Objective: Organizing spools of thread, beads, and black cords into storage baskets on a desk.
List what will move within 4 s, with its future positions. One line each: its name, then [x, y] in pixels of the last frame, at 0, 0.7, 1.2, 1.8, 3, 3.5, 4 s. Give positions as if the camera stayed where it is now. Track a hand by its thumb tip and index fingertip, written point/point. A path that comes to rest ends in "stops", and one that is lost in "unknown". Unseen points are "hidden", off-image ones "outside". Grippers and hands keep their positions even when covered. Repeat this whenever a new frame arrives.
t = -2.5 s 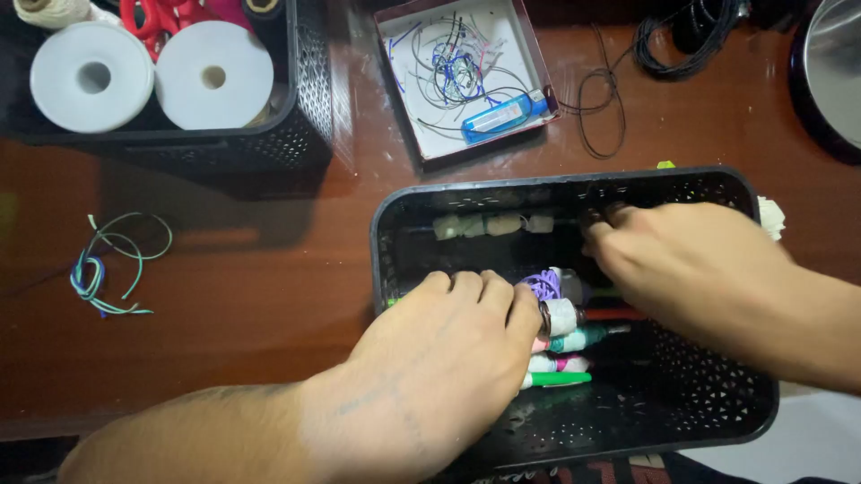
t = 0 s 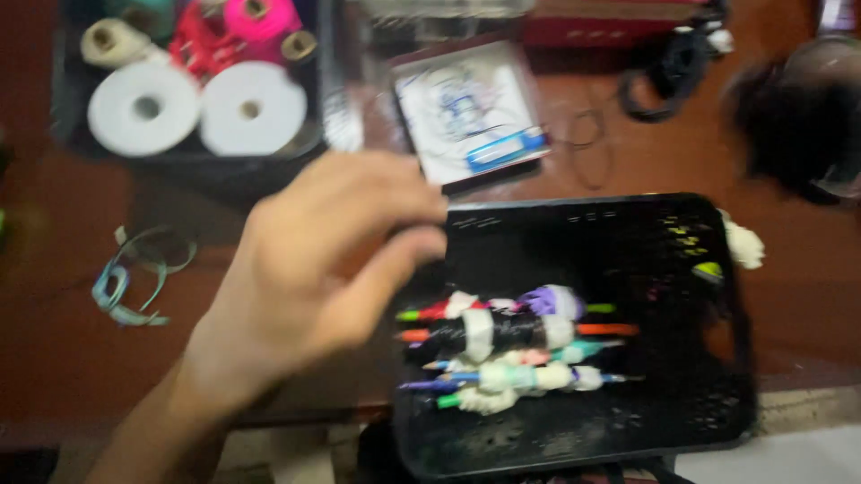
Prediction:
coil of smooth black cord: [791, 124] [459, 278] hidden hidden hidden hidden [454, 310]
left hand: [431, 252]/[427, 213] [400, 247]/[421, 221] [401, 245]/[423, 217] [397, 245]/[418, 213] [474, 362]/[472, 351] [473, 327]/[473, 323] [387, 308]/[417, 277]
right hand: [687, 299]/[666, 212] [504, 323]/[447, 256] [455, 312]/[444, 285] [434, 322]/[431, 290] [571, 427]/[533, 328] [588, 427]/[549, 306] [811, 41]/[811, 32]

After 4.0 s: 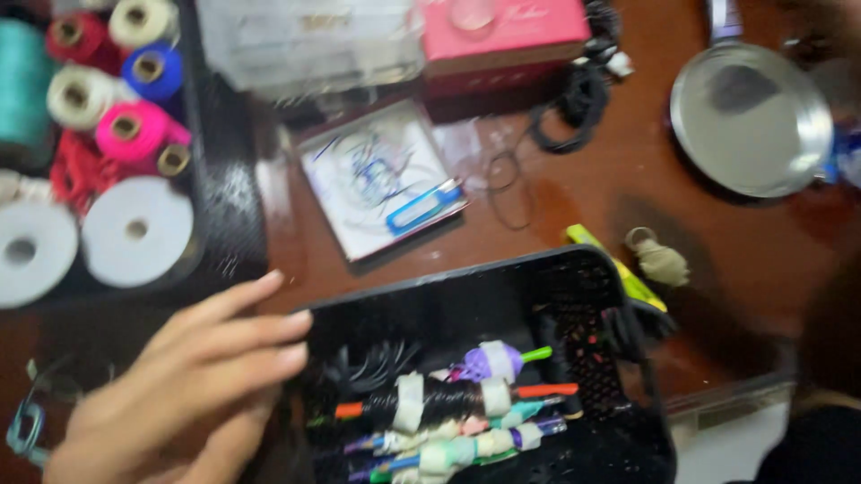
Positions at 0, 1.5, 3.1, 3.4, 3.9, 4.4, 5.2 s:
black thread spool: hidden [594, 243] hidden hidden hidden hidden [610, 429]
left hand: [274, 386]/[297, 351] [279, 459]/[309, 310] [320, 433]/[325, 318] [330, 406]/[330, 313] [663, 373]/[657, 165] [837, 181]/outside unknown
right hand: [692, 30]/[695, 19] [662, 251]/[639, 207] unknown

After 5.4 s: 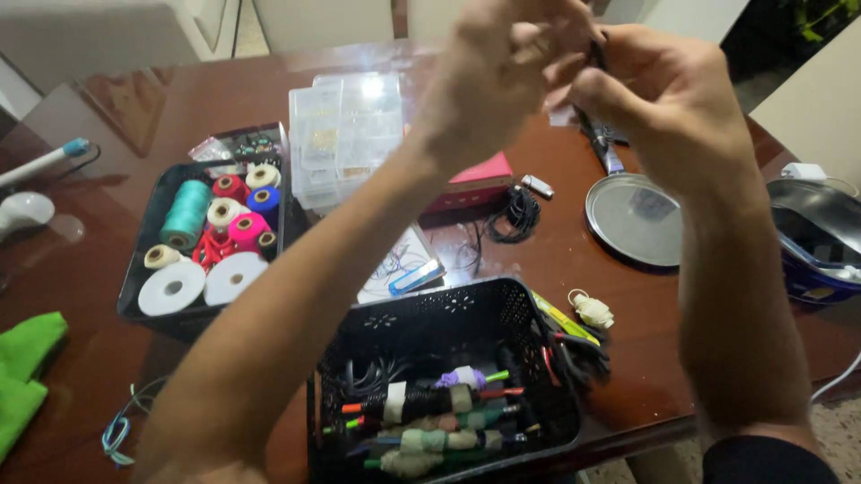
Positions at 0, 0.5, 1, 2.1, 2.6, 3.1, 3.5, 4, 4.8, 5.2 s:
thick braided black cord: [596, 56] hidden [443, 220] [306, 157] [183, 212] [298, 193] [318, 190] hidden [397, 134] [393, 156]
left hand: [550, 40]/[578, 7] [537, 115]/[552, 86] [511, 118]/[500, 101] [372, 83]/[377, 105] [465, 125]/[483, 118] [511, 162]/[533, 167] [514, 182]/[529, 178] [495, 186]/[511, 195] [439, 105]/[460, 117] [496, 116]/[507, 115]
right hand: [597, 64]/[580, 42] [657, 31]/[635, 43] [505, 108]/[495, 96] [432, 121]/[415, 119] [527, 130]/[523, 118] [547, 136]/[559, 128] [562, 131]/[568, 124] [620, 102]/[610, 102] [475, 157]/[462, 161] [522, 151]/[515, 138]

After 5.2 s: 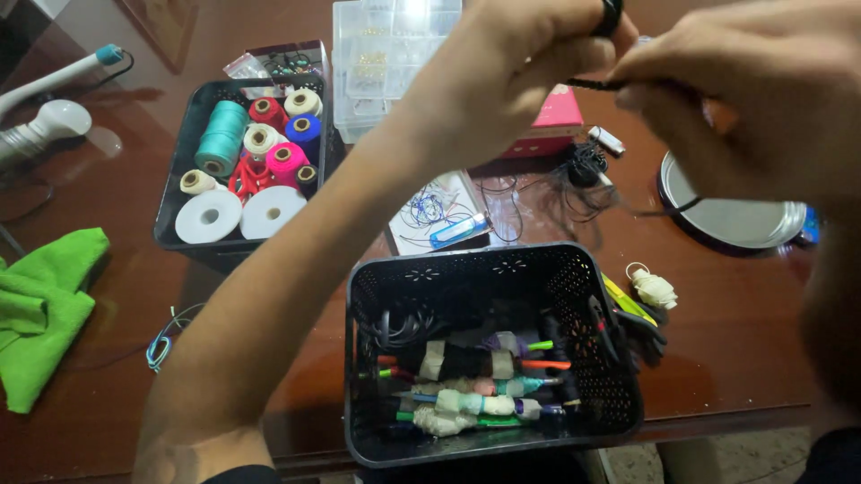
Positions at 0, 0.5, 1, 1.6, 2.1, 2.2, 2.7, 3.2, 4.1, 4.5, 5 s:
thick braided black cord: [605, 47] [629, 53] [643, 40] [596, 89] [630, 127] [626, 120] [604, 58] [565, 77] [655, 100] [666, 161] [657, 164]
left hand: [605, 39]/[616, 39] [627, 71]/[636, 103] [627, 63]/[658, 92] [622, 26]/[628, 41] [643, 183]/[621, 167] [633, 170]/[623, 167] [576, 44]/[594, 115] [553, 27]/[590, 54] [643, 123]/[661, 126] [653, 172]/[634, 189] [680, 155]/[668, 133]
right hand: [626, 89]/[621, 71] [673, 45]/[668, 54] [669, 40]/[658, 71] [618, 114]/[618, 93] [664, 62]/[647, 47] [652, 62]/[633, 54] [622, 79]/[579, 82] [590, 93]/[575, 101] [635, 151]/[652, 132] [640, 200]/[670, 115] [673, 182]/[694, 135]

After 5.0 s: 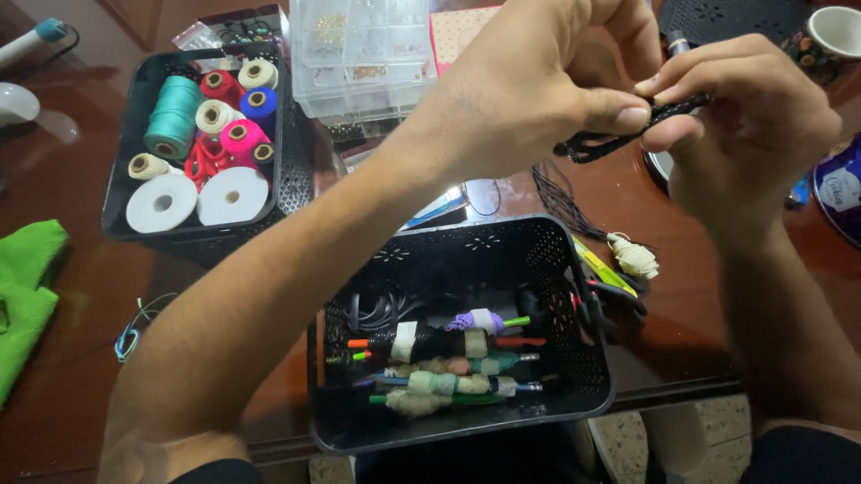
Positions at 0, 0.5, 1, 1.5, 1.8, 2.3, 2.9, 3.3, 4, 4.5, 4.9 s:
thick braided black cord: [632, 124] [630, 120] [632, 147] [644, 133] [628, 131] [610, 135] [592, 125] [586, 132] [608, 150] [609, 141] [605, 142]
left hand: [654, 112]/[640, 88] [646, 152]/[665, 97] [629, 136]/[648, 116] [639, 150]/[652, 124] [627, 154]/[647, 107] [613, 132]/[618, 94] [600, 121]/[609, 110] [567, 119]/[588, 108] [600, 134]/[598, 100] [591, 127]/[594, 128] [604, 135]/[594, 103]
right hand: [650, 142]/[674, 89] [664, 124]/[692, 100] [640, 152]/[662, 130] [652, 152]/[671, 133] [661, 138]/[674, 118] [661, 127]/[653, 132] [637, 119]/[630, 141] [626, 121]/[624, 135] [620, 125]/[624, 92] [643, 117]/[624, 117] [653, 115]/[625, 117]

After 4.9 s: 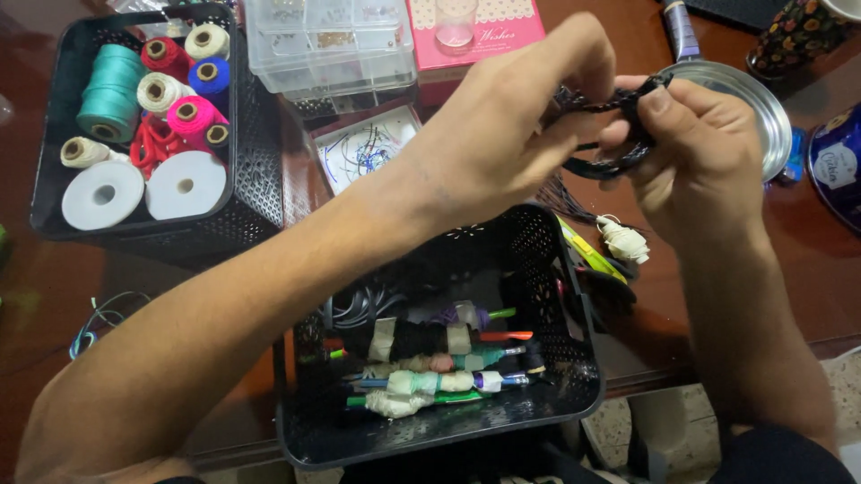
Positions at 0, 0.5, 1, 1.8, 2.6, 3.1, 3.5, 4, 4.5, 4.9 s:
thick braided black cord: [608, 129] [605, 127] [595, 140] [591, 151] [588, 134] [589, 126] [600, 133] [633, 90] [600, 114] [590, 108]
left hand: [609, 122]/[599, 86] [587, 128]/[620, 77] [608, 149]/[633, 98] [596, 107]/[586, 95] [584, 92]/[579, 68] [573, 79]/[571, 66] [585, 107]/[580, 84] [601, 138]/[595, 119] [655, 131]/[660, 91] [557, 33]/[567, 35]
right hand: [662, 97]/[630, 98] [696, 94]/[638, 71] [634, 138]/[646, 124] [612, 127]/[623, 110] [621, 133]/[609, 126] [628, 124]/[609, 115] [638, 129]/[616, 126] [622, 121]/[612, 123] [630, 106]/[622, 99] [620, 124]/[619, 106]

